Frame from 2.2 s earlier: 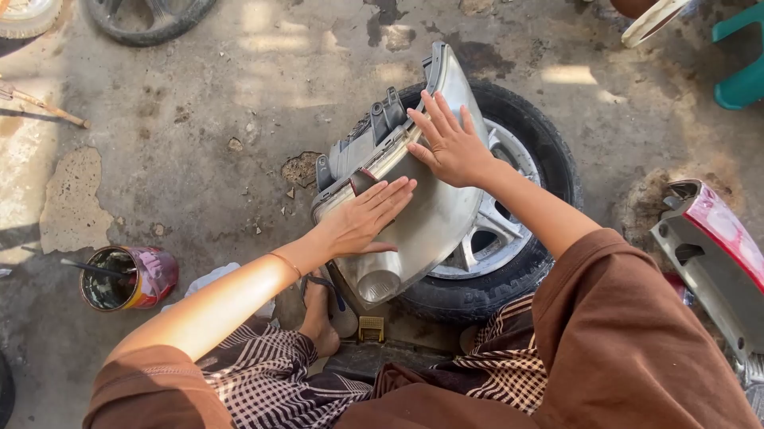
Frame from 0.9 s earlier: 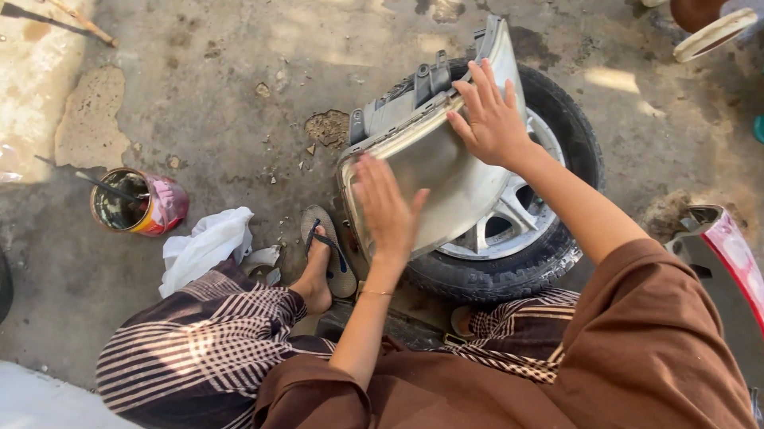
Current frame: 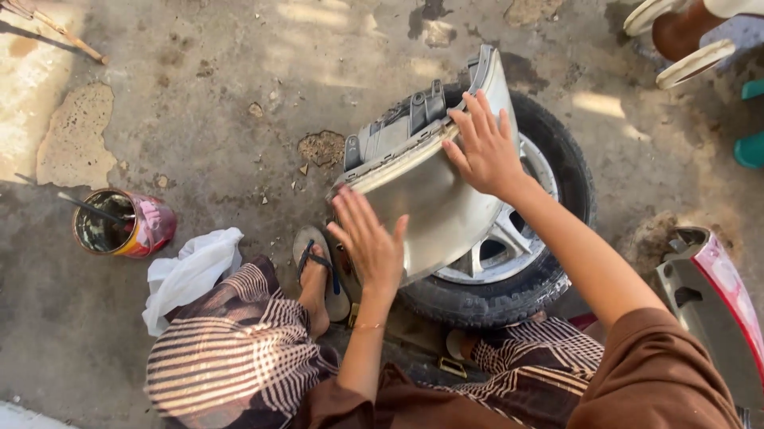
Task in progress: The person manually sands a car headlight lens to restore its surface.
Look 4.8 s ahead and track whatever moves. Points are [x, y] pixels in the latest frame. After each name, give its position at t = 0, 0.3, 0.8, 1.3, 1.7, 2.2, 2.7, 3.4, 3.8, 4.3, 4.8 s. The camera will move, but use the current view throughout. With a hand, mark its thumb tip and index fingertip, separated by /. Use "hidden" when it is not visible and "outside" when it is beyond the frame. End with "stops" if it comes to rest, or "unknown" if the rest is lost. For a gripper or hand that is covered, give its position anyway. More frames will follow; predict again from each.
small dark sandpaper piece: [345, 191] [407, 177] [378, 185] [345, 174] [357, 179] [344, 177] [363, 168] [427, 163] [411, 154] [364, 169] [351, 178]
left hand: [408, 215]/[358, 189] [457, 216]/[425, 176] [436, 221]/[394, 182] [396, 197]/[352, 170] [411, 207]/[369, 178] [405, 197]/[355, 176] [421, 190]/[371, 164] [475, 210]/[441, 166] [468, 199]/[427, 155] [428, 197]/[376, 167] [409, 207]/[366, 177]
right hand: [444, 143]/[452, 113] [442, 148]/[450, 117] [456, 140]/[445, 122] [463, 134]/[453, 118] [462, 133]/[456, 119] [460, 133]/[455, 117] [462, 133]/[455, 117] [460, 134]/[454, 116] [458, 131]/[452, 115] stops

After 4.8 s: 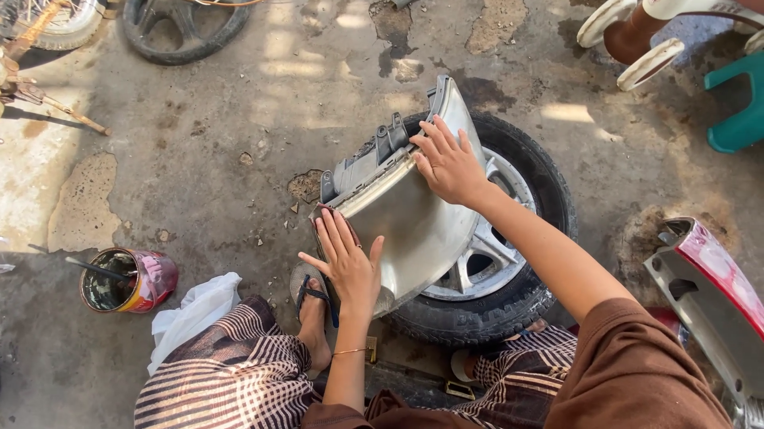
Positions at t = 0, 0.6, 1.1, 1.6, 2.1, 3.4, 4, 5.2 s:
small dark sandpaper piece: [323, 213] [336, 209] [376, 179] [390, 171] [380, 174] [387, 172] [357, 198] [387, 199]
left hand: [382, 235]/[338, 211] [397, 236]/[350, 207] [432, 219]/[391, 181] [453, 214]/[407, 172] [444, 213]/[396, 173] [445, 212]/[404, 172] [420, 225]/[370, 196] [441, 244]/[405, 203]

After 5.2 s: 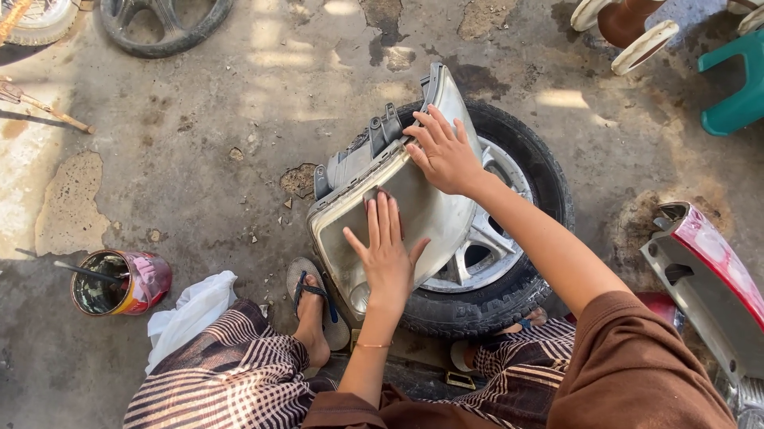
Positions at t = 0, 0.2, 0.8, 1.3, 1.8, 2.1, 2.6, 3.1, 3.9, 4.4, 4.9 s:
small dark sandpaper piece: [376, 197] [376, 179] [367, 167] [359, 193] [374, 192] [392, 161] [384, 178] [360, 190] [359, 185] [364, 191] [393, 149]
left hand: [431, 240]/[394, 200] [434, 218]/[393, 179] [425, 205]/[383, 168] [416, 230]/[374, 194] [429, 234]/[390, 196] [444, 206]/[407, 165] [436, 221]/[401, 180] [415, 231]/[378, 194] [422, 219]/[376, 184] [422, 230]/[381, 193] [446, 197]/[409, 153]

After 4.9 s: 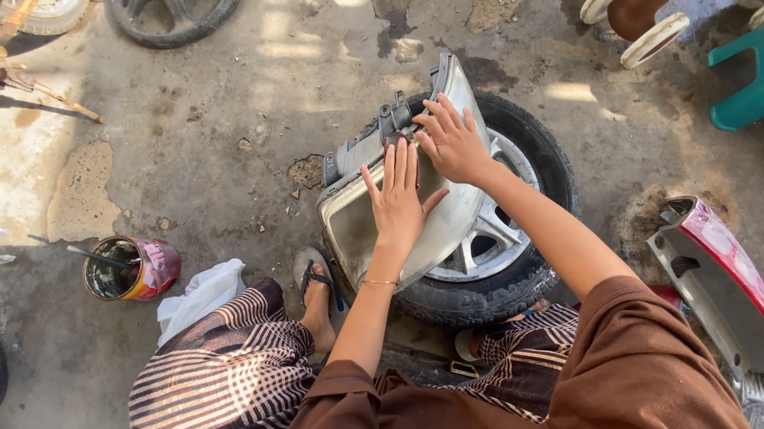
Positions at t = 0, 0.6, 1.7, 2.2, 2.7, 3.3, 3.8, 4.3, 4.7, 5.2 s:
small dark sandpaper piece: [396, 142] [384, 162] [388, 153] [383, 143] [375, 183] [366, 179] [397, 142] [394, 153] [358, 182] [403, 139]
left hand: [449, 191]/[413, 146] [440, 209]/[402, 165] [437, 200]/[405, 157] [438, 189]/[400, 146] [432, 227]/[392, 185] [422, 222]/[383, 183] [448, 194]/[414, 149] [447, 204]/[413, 158] [414, 223]/[374, 187] [454, 192]/[419, 146]

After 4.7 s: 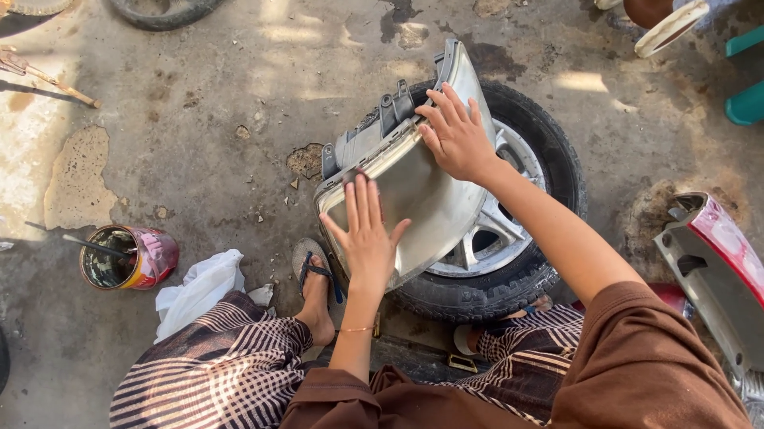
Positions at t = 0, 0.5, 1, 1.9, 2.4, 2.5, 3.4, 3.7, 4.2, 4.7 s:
small dark sandpaper piece: [356, 178] [402, 134] [387, 142] [406, 142] [372, 161] [395, 144] [405, 138] [357, 183] [389, 160] [397, 146]
left hand: [412, 219]/[372, 182] [453, 188]/[419, 141] [443, 191]/[407, 147] [458, 194]/[424, 148] [429, 205]/[390, 165] [445, 194]/[413, 147] [452, 192]/[423, 145] [413, 224]/[375, 187] [440, 207]/[408, 164] [450, 202]/[417, 151]

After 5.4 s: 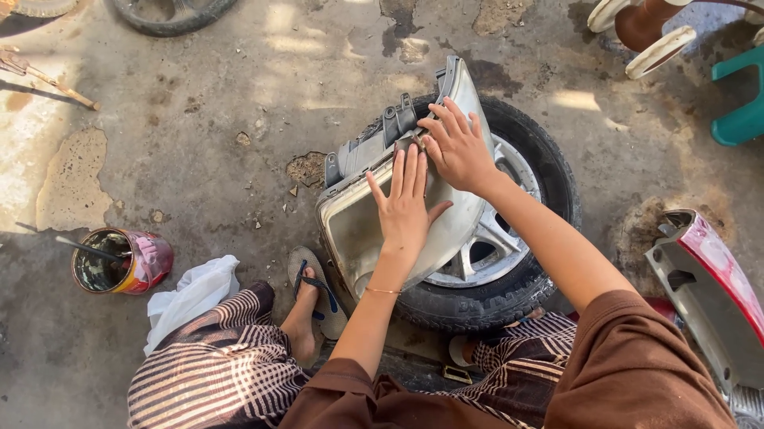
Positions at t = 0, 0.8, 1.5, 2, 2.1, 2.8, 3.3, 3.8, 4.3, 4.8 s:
small dark sandpaper piece: [406, 147] [405, 146] [388, 155] [411, 138] [409, 143] [397, 140] [395, 160] [391, 187] [387, 162] [397, 136]
left hand: [453, 203]/[423, 154] [451, 199]/[421, 152] [439, 202]/[405, 160] [460, 194]/[429, 146] [454, 197]/[426, 150] [446, 189]/[414, 145] [444, 209]/[412, 164] [432, 236]/[408, 194] [436, 209]/[406, 166] [446, 184]/[415, 139]

